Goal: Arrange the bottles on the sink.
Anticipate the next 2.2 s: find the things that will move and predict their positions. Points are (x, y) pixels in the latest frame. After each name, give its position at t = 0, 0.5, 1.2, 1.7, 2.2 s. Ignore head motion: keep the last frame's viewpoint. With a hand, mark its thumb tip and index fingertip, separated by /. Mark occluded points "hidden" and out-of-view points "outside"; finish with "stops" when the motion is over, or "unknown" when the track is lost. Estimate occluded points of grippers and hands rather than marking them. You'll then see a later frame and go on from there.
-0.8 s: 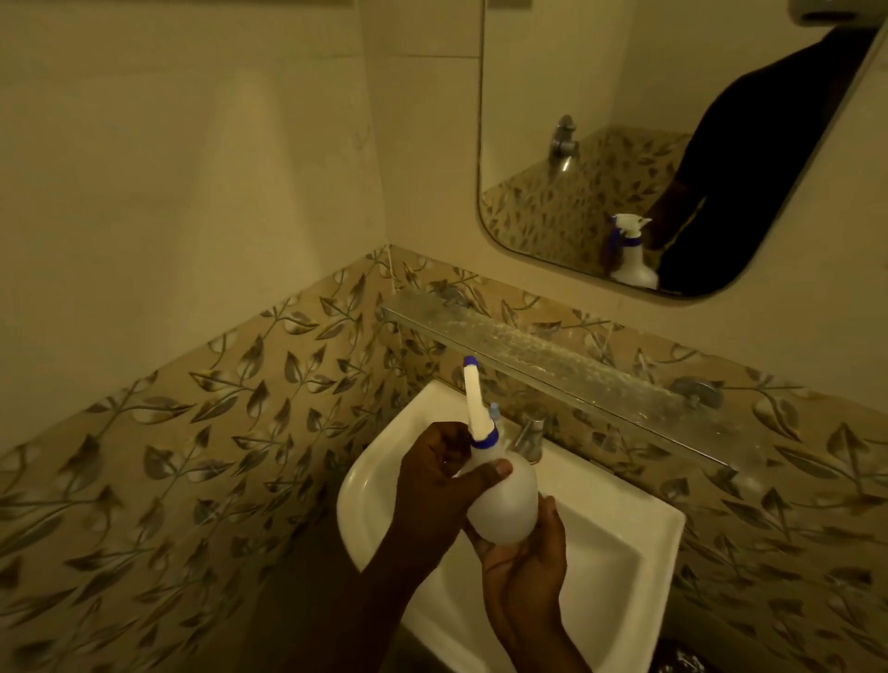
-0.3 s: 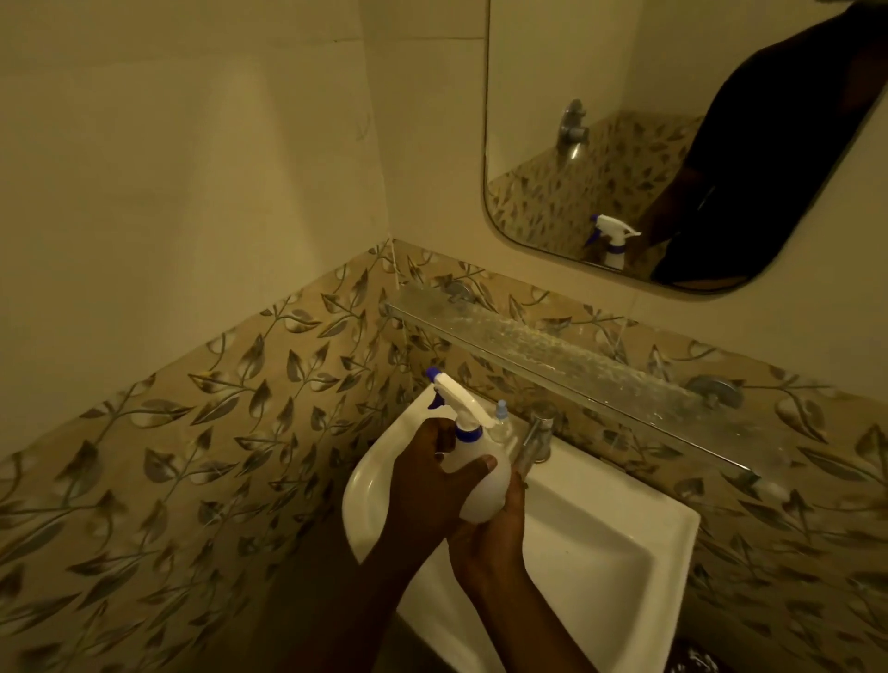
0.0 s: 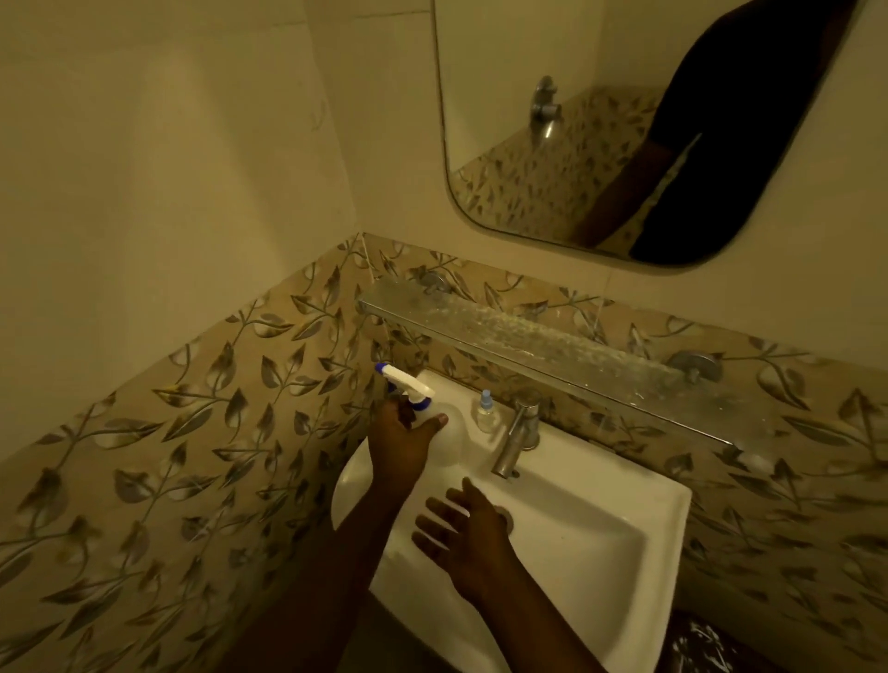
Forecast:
white spray bottle with blue nozzle: (420, 420) (450, 387) stops
left hand: (445, 420)/(418, 405) (463, 384)/(438, 375) (468, 392)/(443, 378) (463, 435)/(432, 412) (553, 526)/(511, 471)
right hand: (456, 479)/(434, 495) (517, 550)/(499, 555) (537, 564)/(522, 564) (579, 553)/(561, 550) (752, 576)/(727, 576)

